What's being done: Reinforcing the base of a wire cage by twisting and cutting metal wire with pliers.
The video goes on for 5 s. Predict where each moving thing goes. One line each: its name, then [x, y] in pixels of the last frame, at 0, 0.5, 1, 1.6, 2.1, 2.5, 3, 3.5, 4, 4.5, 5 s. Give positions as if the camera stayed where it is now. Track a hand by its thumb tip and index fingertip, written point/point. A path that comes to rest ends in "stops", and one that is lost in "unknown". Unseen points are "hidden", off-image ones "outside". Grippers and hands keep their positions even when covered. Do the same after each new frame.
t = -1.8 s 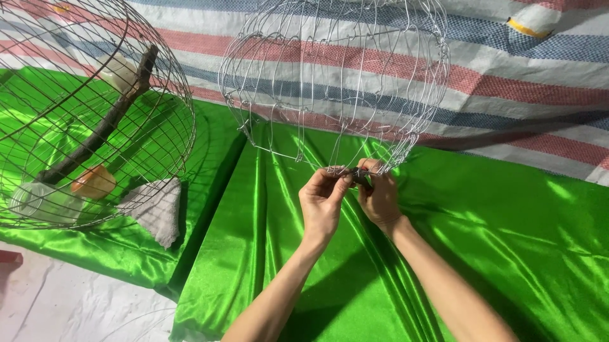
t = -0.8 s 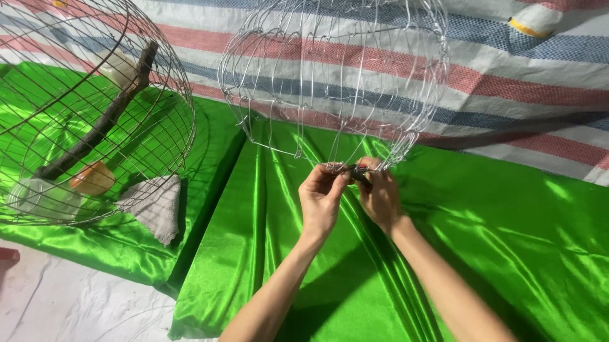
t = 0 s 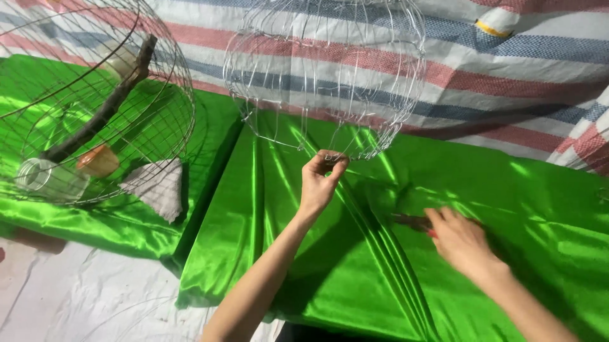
silver wire cage: [324, 68] [319, 88] [325, 98] [324, 100] [325, 100] [325, 101] [327, 101] [326, 99] [324, 99] [324, 93] [324, 94]
red-handled cutting pliers: [423, 225] [434, 247] stops
left hand: [348, 165]/[344, 157] [337, 196]/[338, 186] [329, 195]/[329, 185] [331, 202]/[333, 182] [324, 195]/[326, 187] [311, 188]/[320, 187] [315, 187]/[326, 187] [320, 183]/[326, 184] [309, 184]/[309, 173] [310, 179]/[315, 170] [310, 178]/[314, 167]
right hand: [435, 239]/[429, 215] [409, 162]/[420, 131] [392, 133]/[394, 123] [392, 132]/[389, 121] [394, 123]/[391, 114] [395, 121]/[391, 113] [397, 119]/[394, 113] [393, 122]/[392, 114] [392, 118]/[391, 110] [411, 142]/[419, 130] [340, 190]/[336, 178]

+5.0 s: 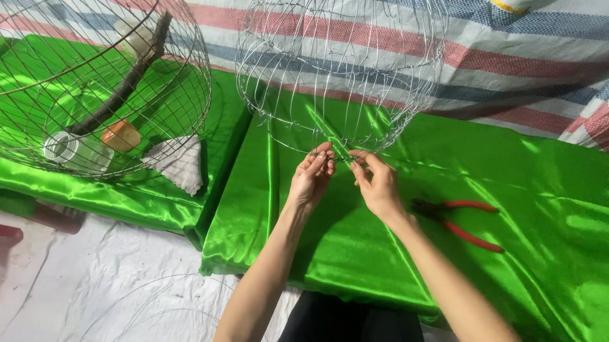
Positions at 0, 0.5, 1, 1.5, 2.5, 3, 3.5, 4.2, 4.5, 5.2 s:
right hand: [354, 164]/[351, 152] [352, 166]/[347, 156] [352, 165]/[347, 155] [354, 160]/[365, 147] [354, 148]/[360, 133] [366, 163]/[364, 154] [350, 149]/[384, 127] [349, 152]/[358, 137] [352, 151]/[359, 137] [385, 159]/[385, 144]

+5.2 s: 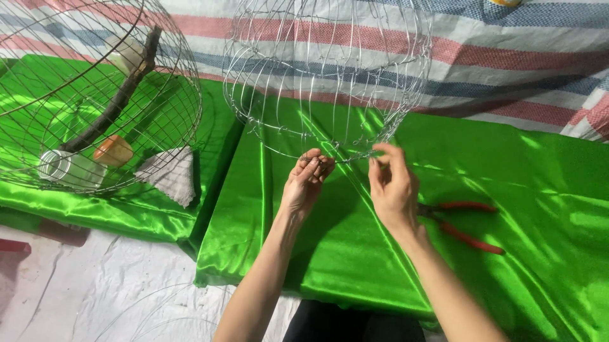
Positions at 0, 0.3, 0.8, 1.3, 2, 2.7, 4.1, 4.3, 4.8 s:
silver wire cage: [327, 70] [327, 70] [327, 69] [326, 62] [322, 52] [322, 48] [328, 40] stops
red-handled cutting pliers: [444, 218] [444, 218] [444, 218] [444, 218] [439, 223] [442, 221] [358, 151] [356, 152] [353, 148]
left hand: [315, 159]/[317, 149] [315, 158]/[317, 148] [315, 158]/[317, 147] [312, 150]/[314, 137] [309, 130]/[314, 120] [311, 118]/[315, 107] [316, 108]/[319, 96] stops
right hand: [372, 162]/[371, 148] [353, 172]/[354, 162] [349, 160]/[347, 155] [405, 191]/[408, 179] [464, 259]/[452, 207] [474, 236]/[451, 207] [351, 168]/[349, 136] [348, 169]/[349, 138] [345, 160]/[354, 126]

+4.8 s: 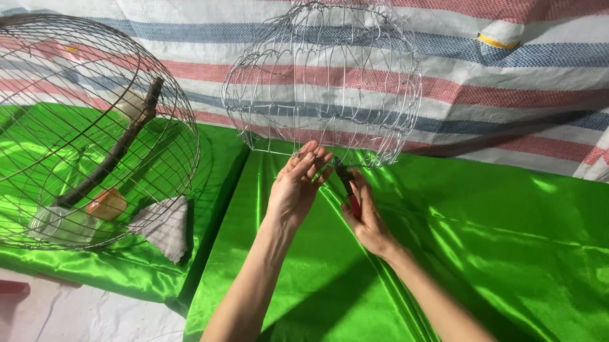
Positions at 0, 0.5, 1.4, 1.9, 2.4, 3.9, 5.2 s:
red-handled cutting pliers: [350, 193] [356, 184] [357, 178] [354, 175] [355, 172] [354, 157] [350, 170]
right hand: [342, 204]/[350, 168] [342, 197]/[344, 172] [341, 189]/[344, 172] [340, 186]/[342, 174] [341, 185]/[342, 177] [336, 187]/[338, 163] [341, 196]/[334, 182]

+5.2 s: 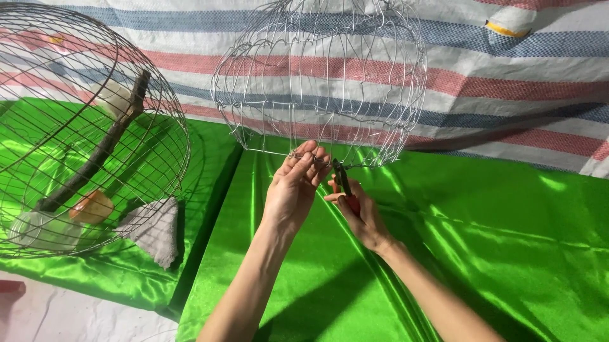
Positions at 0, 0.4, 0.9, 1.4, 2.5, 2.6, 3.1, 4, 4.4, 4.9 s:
right hand: [339, 198]/[331, 183] [341, 195]/[338, 181] [342, 191]/[338, 177] [344, 189]/[342, 175] [343, 183]/[344, 172] [343, 182]/[345, 170] [344, 177]/[346, 166] [346, 180]/[347, 170] [342, 184]/[344, 175] [345, 185]/[343, 174]

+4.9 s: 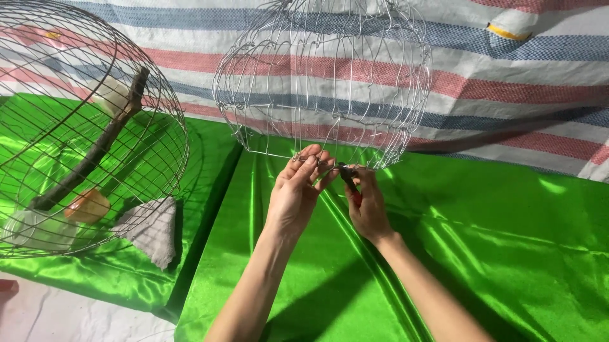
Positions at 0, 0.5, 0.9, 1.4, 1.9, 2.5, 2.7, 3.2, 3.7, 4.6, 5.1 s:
red-handled cutting pliers: [351, 186] [352, 187] [353, 190] [353, 190] [355, 190] [355, 190] [354, 190] [352, 188] [350, 189] [355, 195] [393, 242]
right hand: [344, 183]/[343, 172] [344, 186]/[343, 174] [346, 193]/[341, 175] [344, 192]/[339, 182] [344, 186]/[341, 181] [343, 187]/[342, 185] [343, 186]/[342, 183] [341, 184]/[340, 180] [340, 183]/[340, 179] [347, 195]/[350, 177] [397, 262]/[390, 239]

